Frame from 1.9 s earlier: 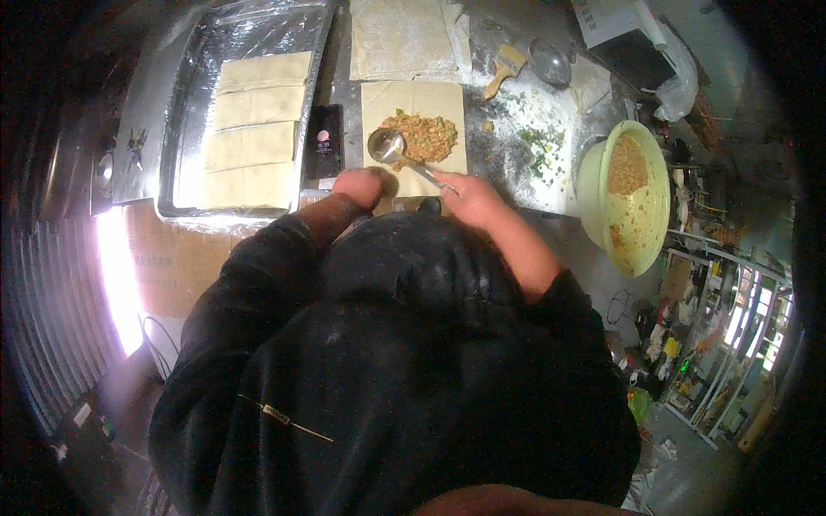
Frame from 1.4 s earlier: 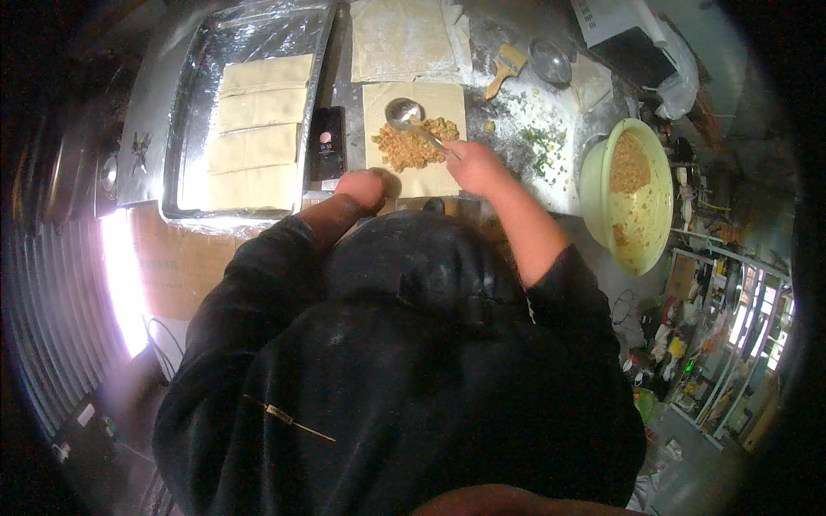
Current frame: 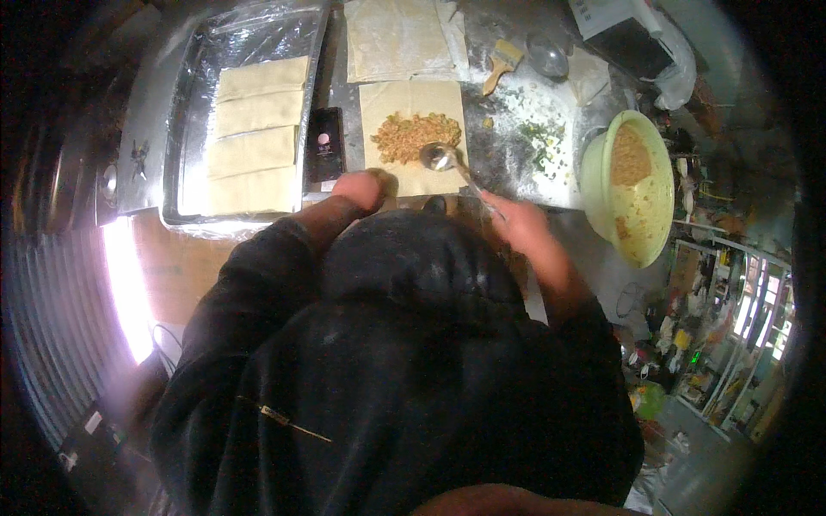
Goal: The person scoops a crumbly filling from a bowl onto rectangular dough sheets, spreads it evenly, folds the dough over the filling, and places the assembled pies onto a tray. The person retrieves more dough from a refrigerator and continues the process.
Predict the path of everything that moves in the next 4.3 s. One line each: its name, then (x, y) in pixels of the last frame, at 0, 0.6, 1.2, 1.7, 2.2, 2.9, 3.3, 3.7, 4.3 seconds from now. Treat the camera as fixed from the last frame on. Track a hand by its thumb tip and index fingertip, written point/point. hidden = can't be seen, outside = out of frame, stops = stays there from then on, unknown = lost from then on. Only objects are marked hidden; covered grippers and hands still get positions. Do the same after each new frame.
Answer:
metal ladle: (452, 163) (444, 152) (400, 138) (461, 106) (432, 139) (443, 128) (456, 147) (466, 158) (422, 149)
right hand: (488, 216)/(479, 195) (476, 194)/(472, 178) (446, 181)/(440, 164) (484, 176)/(481, 153) (481, 202)/(473, 182) (472, 172)/(466, 161) (492, 190)/(487, 172) (502, 202)/(497, 184) (469, 195)/(463, 176)

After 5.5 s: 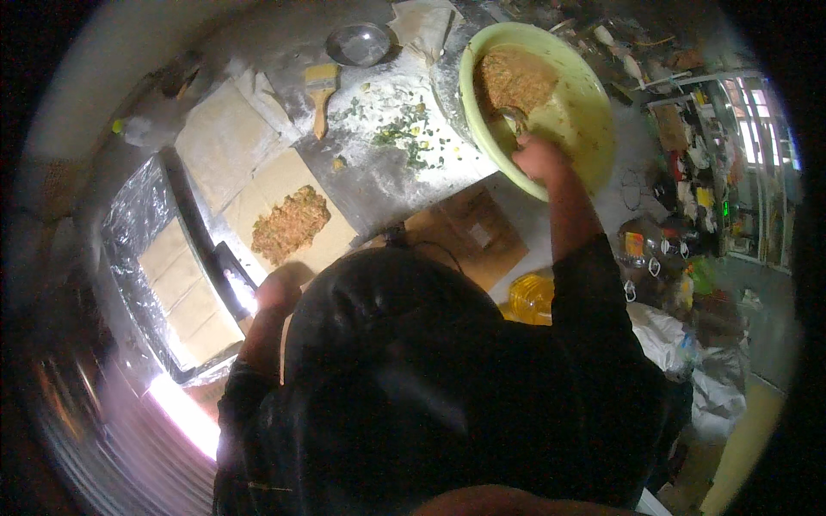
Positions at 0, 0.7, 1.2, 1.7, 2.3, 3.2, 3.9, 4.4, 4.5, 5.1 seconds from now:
metal ladle: (516, 123) (503, 110) hidden hidden hidden hidden hidden hidden hidden hidden
left hand: (296, 285)/(302, 272) (298, 281)/(303, 272) (296, 277)/(295, 268) (269, 253)/(264, 255) (321, 253)/(298, 220) (328, 249)/(310, 216) (329, 249)/(311, 214) (328, 248)/(309, 214) (328, 248)/(308, 213) (266, 251)/(259, 237)
right hand: (516, 157)/(520, 149) (500, 129)/(505, 116) (431, 154)/(432, 136) (334, 221)/(335, 210) (317, 206)/(309, 187) (293, 168)/(279, 156) (294, 153)/(288, 142) (300, 155)/(298, 142) (298, 158)/(298, 146) (334, 199)/(329, 196)

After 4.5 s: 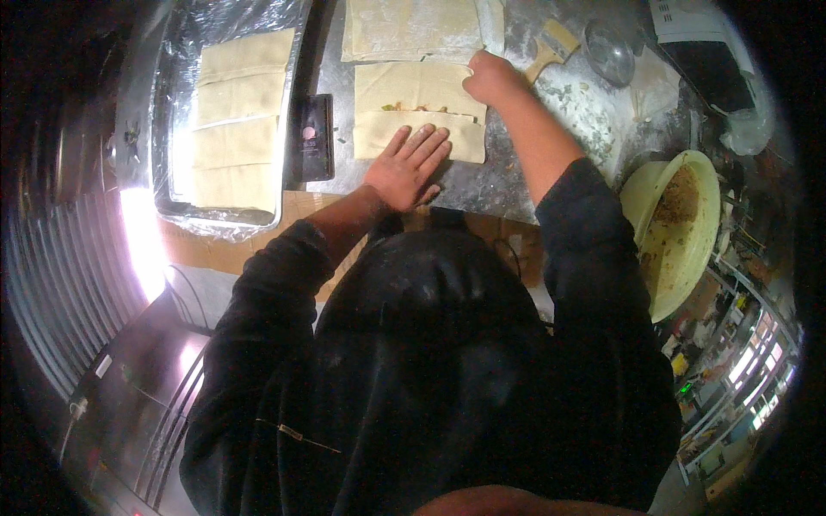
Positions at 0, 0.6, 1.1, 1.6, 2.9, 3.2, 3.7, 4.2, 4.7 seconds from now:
rectangular dough sheet with filling: (419, 111) (428, 135) (424, 134) (422, 136) (427, 164) (426, 187) (402, 203) (447, 216) (393, 162)
left hand: (438, 187)/(449, 141) (370, 140)/(375, 121) (422, 163)/(423, 109) (417, 175)/(419, 129) (392, 154)/(388, 140) (383, 180)/(380, 163) (339, 185)/(371, 173) (392, 198)/(404, 194) (283, 115)/(322, 102)
right hand: (472, 79)/(477, 68) (483, 151)/(482, 144) (431, 165)/(438, 115) (430, 177)/(429, 129) (459, 166)/(463, 149) (474, 186)/(475, 166) (471, 196)/(447, 184) (487, 214)/(484, 203) (477, 167)/(467, 139)

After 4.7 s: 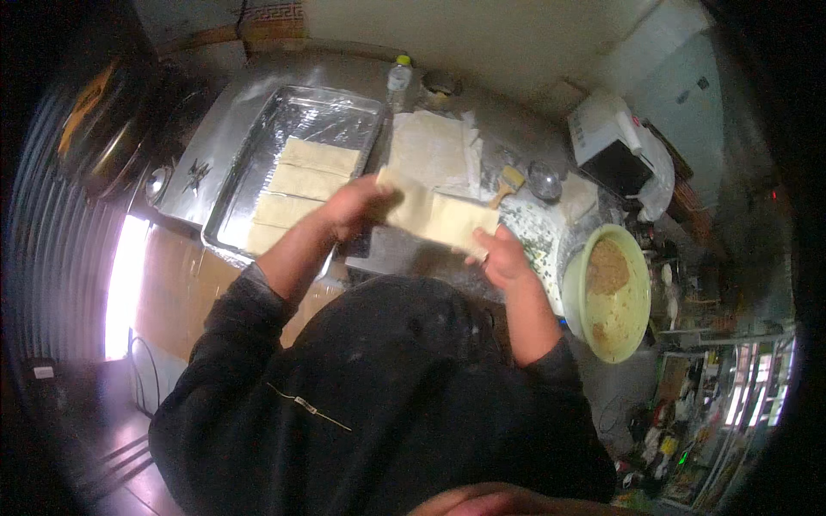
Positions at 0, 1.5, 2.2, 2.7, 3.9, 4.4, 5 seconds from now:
rectangular dough sheet with filling: (438, 215) (336, 138) (331, 134) (332, 133) (332, 133) (332, 133) hidden
left hand: (382, 182)/(394, 188) (308, 109)/(314, 120) (353, 154)/(348, 127) (351, 169)/(344, 142) (260, 397)/(250, 391) (208, 413)/(205, 413) (200, 453)/(205, 455)
right hand: (476, 228)/(468, 219) (476, 347)/(473, 348) (471, 367)/(467, 368) (464, 369)/(459, 370) (458, 364)/(450, 368) (331, 312)/(336, 308) (229, 275)/(232, 270)

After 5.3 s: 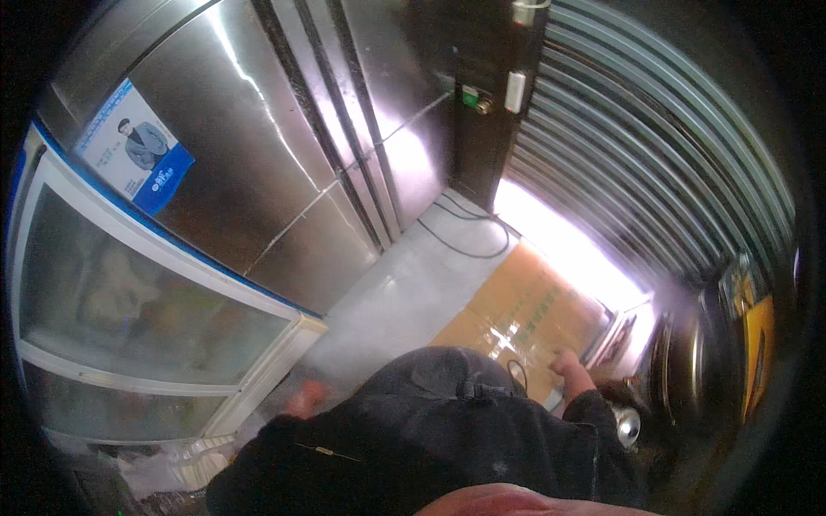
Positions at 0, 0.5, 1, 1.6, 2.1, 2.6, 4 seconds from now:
stainless steel refrigerator door: (390, 64) (390, 64) (395, 35) (513, 57) (520, 58) stops
left hand: (334, 389)/(330, 394) (328, 343)/(323, 350) (370, 373)/(367, 380) (355, 354)/(355, 360) (353, 296)/(349, 304) (385, 132)/(382, 132) (398, 109)/(393, 110)
right hand: (545, 368)/(552, 355) (423, 185)/(431, 178) (347, 121)/(354, 116) (483, 201)/(484, 207) (406, 106)/(406, 100) (390, 130)/(387, 131) (397, 97)/(398, 93)

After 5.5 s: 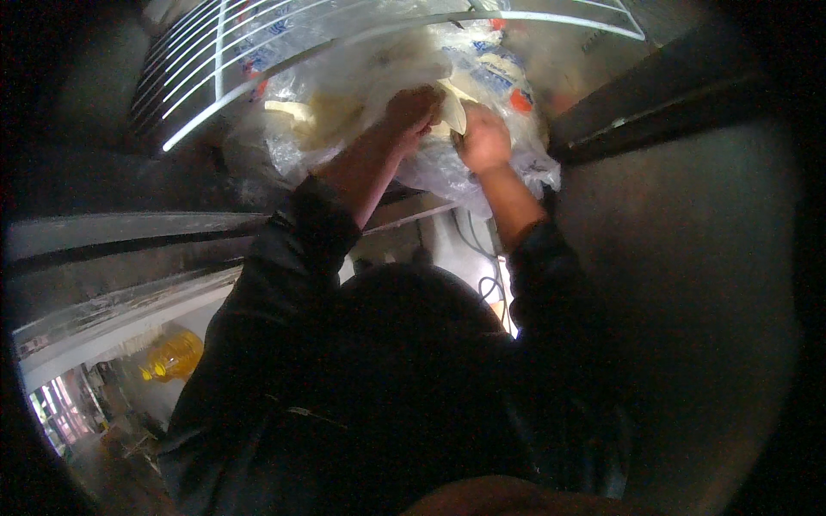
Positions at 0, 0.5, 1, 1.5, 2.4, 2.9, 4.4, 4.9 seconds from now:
stack of dough sheets in plastic: (445, 108) (439, 113) (439, 108) (431, 110) (450, 73) (472, 77) (386, 139) (401, 190)
clear plastic bag with red and blue print: (497, 110) (489, 81) (489, 81) (489, 81) (489, 81) (489, 81) (487, 76) (484, 72)
left hand: (437, 117)/(442, 106) (420, 147)/(422, 142) (422, 145)/(422, 138) (434, 137)/(433, 126) (438, 123)/(436, 117) (432, 81)/(434, 76) (435, 143)/(433, 132) (446, 176)/(445, 160)
right hand: (454, 131)/(462, 101) (460, 119)/(471, 97) (459, 116)/(469, 95) (450, 129)/(464, 97) (474, 81)/(479, 63) (501, 87)/(505, 63) (454, 135)/(485, 102) (475, 25)/(479, 28)

